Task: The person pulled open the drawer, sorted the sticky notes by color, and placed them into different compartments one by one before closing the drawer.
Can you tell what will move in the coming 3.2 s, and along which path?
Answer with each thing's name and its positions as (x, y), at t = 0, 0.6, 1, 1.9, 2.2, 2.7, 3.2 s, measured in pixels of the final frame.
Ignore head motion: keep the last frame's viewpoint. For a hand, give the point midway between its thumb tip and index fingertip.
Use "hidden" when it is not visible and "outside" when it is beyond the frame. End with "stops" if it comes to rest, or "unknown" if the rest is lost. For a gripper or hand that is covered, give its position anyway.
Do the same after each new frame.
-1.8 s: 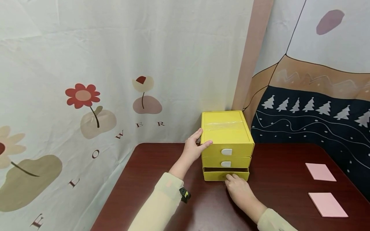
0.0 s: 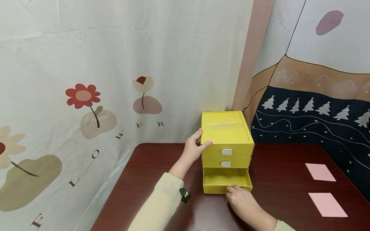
right hand: (225, 199) (226, 203) (225, 204) (223, 199) (230, 190) (245, 182) (269, 175)

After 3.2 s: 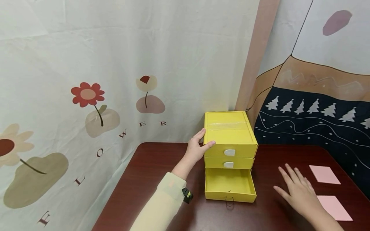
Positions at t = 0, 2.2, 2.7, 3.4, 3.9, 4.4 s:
pink sticky note pad with white printed back: (334, 208) (331, 207) (329, 205) (325, 201) (322, 199) (312, 188)
right hand: (272, 177) (330, 214) unknown

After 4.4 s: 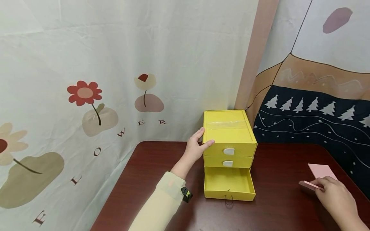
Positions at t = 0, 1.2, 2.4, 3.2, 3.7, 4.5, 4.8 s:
pink sticky note pad with white printed back: (311, 187) (284, 177) (254, 181) (244, 181) (239, 180) stops
right hand: (311, 189) (282, 182) (254, 186) (243, 185) (236, 184) stops

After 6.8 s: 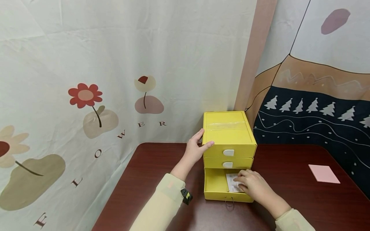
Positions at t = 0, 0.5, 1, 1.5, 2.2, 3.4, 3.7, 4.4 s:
right hand: (231, 184) (236, 182) (251, 178) (266, 174) (280, 169) (314, 170) (323, 176) (325, 184)

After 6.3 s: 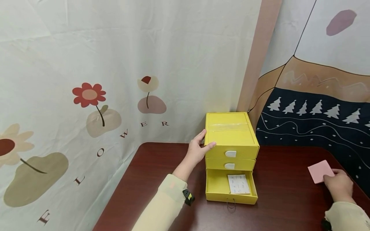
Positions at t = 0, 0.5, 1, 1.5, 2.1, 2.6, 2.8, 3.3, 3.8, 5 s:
pink sticky note pad: (321, 171) (315, 169) (303, 168) (296, 172) (288, 175) (279, 175) (275, 177) (266, 179) (255, 180) (222, 181)
right hand: (328, 174) (318, 168) (303, 171) (298, 177) (289, 180) (278, 178) (277, 183) (267, 184) (255, 185) (222, 184)

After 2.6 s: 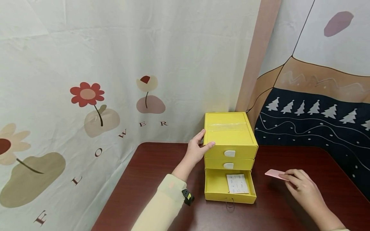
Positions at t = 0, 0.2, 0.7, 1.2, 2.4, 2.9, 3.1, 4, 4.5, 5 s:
pink sticky note pad: (277, 175) (274, 177) (265, 179) (254, 180) (222, 181) (219, 181) stops
right hand: (276, 178) (275, 182) (266, 183) (254, 185) (221, 184) (217, 184) (216, 184) (214, 185) (214, 183) (218, 192)

